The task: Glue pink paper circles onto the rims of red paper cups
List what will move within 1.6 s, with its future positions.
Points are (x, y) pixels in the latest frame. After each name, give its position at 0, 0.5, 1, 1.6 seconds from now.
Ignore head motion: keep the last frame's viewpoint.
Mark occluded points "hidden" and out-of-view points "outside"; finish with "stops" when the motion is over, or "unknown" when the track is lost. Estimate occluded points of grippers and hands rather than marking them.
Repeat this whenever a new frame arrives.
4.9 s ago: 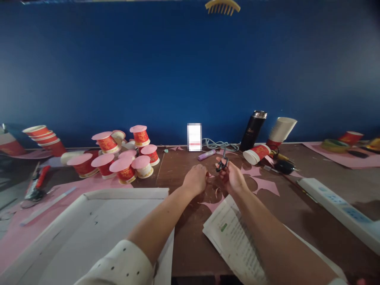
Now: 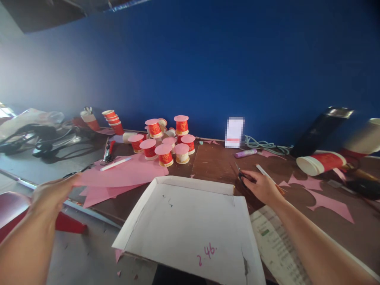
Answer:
large pink paper sheet: hidden (122, 175) (130, 167) (101, 135)

